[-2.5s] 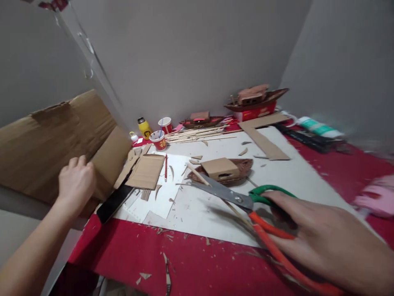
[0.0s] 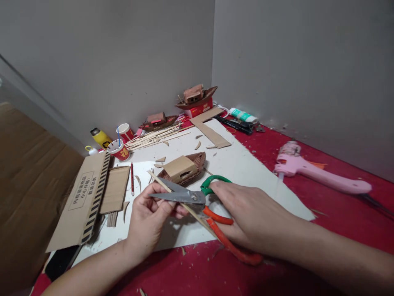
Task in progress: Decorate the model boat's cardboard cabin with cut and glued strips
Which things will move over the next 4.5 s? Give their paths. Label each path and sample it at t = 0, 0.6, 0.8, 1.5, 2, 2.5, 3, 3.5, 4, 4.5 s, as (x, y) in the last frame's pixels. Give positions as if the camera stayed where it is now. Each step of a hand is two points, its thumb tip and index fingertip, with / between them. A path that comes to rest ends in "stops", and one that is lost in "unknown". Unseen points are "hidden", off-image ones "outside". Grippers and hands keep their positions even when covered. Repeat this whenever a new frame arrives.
scissors with green and orange handles: (203, 202) (208, 193) (214, 184) (230, 171) (230, 167) (230, 168) (227, 209) (213, 196) stops
long wooden stick: (188, 209) (167, 222) (150, 212) (151, 246) (153, 241) (146, 197) (72, 203) (53, 220) (90, 203) (87, 198)
left hand: (177, 197)/(171, 197) (165, 188)/(164, 188) (163, 195)/(165, 189) (186, 230)/(196, 219) (182, 218)/(194, 217) (175, 202)/(175, 197) (127, 197)/(130, 196) (114, 206)/(119, 207) (125, 200)/(129, 199) (129, 197)/(132, 195)
right hand: (210, 211)/(218, 207) (210, 203)/(219, 201) (207, 198)/(219, 195) (213, 205)/(212, 193) (213, 197)/(211, 194) (210, 199)/(210, 197) (217, 220)/(225, 207) (207, 218)/(214, 176) (209, 211)/(216, 179) (209, 213)/(217, 187)

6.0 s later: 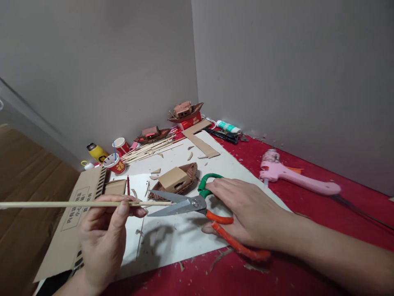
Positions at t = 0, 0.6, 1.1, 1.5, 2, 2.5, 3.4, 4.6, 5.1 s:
scissors with green and orange handles: (203, 206) (204, 208) (203, 210) (203, 206) (204, 205) (204, 205) (209, 202) (204, 213) (206, 221)
long wooden stick: (86, 204) (89, 206) (89, 208) (90, 209) (88, 206) (90, 206) (92, 204) (151, 232) (166, 219)
left hand: (127, 204)/(128, 202) (127, 205)/(129, 203) (125, 207)/(126, 206) (124, 207)/(127, 207) (124, 204)/(126, 202) (128, 203)/(130, 203) (126, 195)/(124, 193) (156, 205)/(164, 211) (170, 220)/(173, 245)
right hand: (201, 224)/(208, 199) (202, 221)/(209, 200) (202, 221)/(212, 204) (202, 219)/(210, 198) (201, 219)/(210, 197) (204, 220)/(213, 200) (205, 222)/(221, 208) (201, 235)/(221, 230) (205, 237)/(216, 229)

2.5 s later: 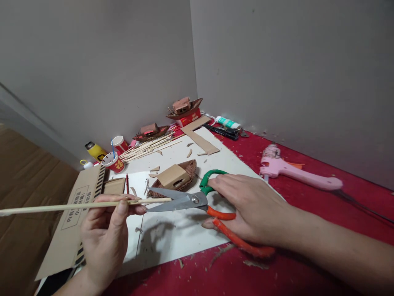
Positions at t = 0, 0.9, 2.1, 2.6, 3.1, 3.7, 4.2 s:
scissors with green and orange handles: (204, 202) (209, 199) (203, 210) (205, 218) (206, 216) (209, 222) (210, 220)
long wooden stick: (86, 206) (89, 204) (150, 230) (165, 217) (170, 217) (168, 228) (166, 220)
left hand: (126, 202)/(128, 202) (124, 194)/(123, 192) (155, 203)/(163, 209) (169, 219)/(173, 243) (173, 220)/(173, 242) (175, 226)/(174, 251) (173, 223)/(175, 243)
right hand: (203, 217)/(212, 197) (204, 219)/(221, 205) (200, 232)/(220, 226) (205, 234)/(215, 226) (212, 226)/(213, 222) (216, 233)/(221, 228) (216, 229)/(214, 226)

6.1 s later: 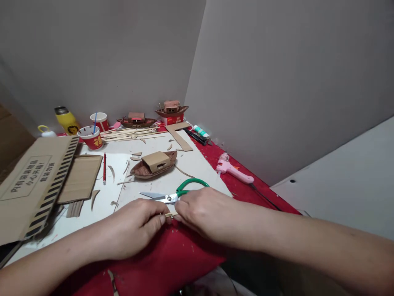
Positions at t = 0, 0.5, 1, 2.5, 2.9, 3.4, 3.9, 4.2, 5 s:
long wooden stick: (167, 215) (181, 241) hidden hidden hidden hidden hidden hidden hidden
left hand: (172, 218)/(175, 232) (172, 242)/(166, 265) unknown
right hand: (181, 214)/(185, 219) (184, 247)/(196, 253) outside/(224, 290) (173, 182)/(168, 187) (175, 174)/(172, 181) (174, 177)/(174, 183) (170, 187)/(172, 194) (172, 193)/(173, 196) (172, 193)/(177, 200)

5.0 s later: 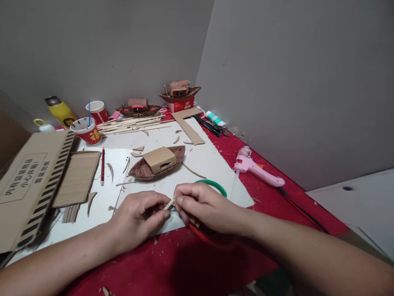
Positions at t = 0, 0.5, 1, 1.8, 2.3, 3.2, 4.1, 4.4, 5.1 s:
scissors with green and orange handles: (192, 224) (192, 224) (192, 224) (192, 224) (178, 213) (182, 212) (178, 202) (179, 208) (180, 214)
short wooden stick piece: (170, 203) (150, 187) (162, 196) (160, 198) (138, 193) (117, 208) (133, 189) (145, 193) (153, 211)
left hand: (167, 210)/(171, 211) (154, 189)/(155, 186) (158, 186)/(160, 188) (162, 198)/(156, 200) (150, 193)/(141, 196) (118, 199)/(114, 204) (123, 199)/(120, 201) (137, 204)/(140, 205) (154, 227)/(151, 227)
right hand: (176, 204)/(182, 213) (176, 214)/(194, 225) (170, 207)/(169, 209) (170, 199)/(177, 214) (184, 208)/(180, 206) (224, 228)/(206, 215) (182, 234)/(181, 204) (177, 236)/(182, 213) (180, 237)/(178, 214)

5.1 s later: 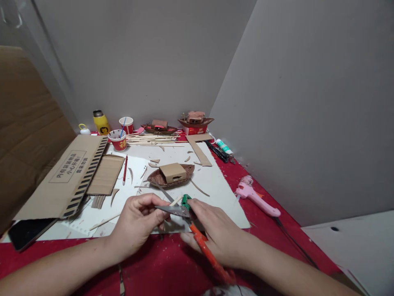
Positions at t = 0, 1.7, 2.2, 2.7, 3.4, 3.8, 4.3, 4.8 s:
scissors with green and orange handles: (188, 215) (200, 214) (196, 213) (193, 212) (206, 201) stops
short wooden stick piece: (174, 202) (178, 234) (152, 236) (115, 194) (181, 203) (182, 203) (182, 204) (190, 192)
left hand: (175, 210)/(170, 213) (186, 233)/(183, 237) (153, 237)/(150, 242) (115, 206)/(115, 211) (185, 195)/(174, 200) (189, 187)/(190, 191) (188, 188)/(192, 190) (189, 192)/(184, 191)
right hand: (186, 233)/(185, 216) (203, 223)/(208, 227) unknown

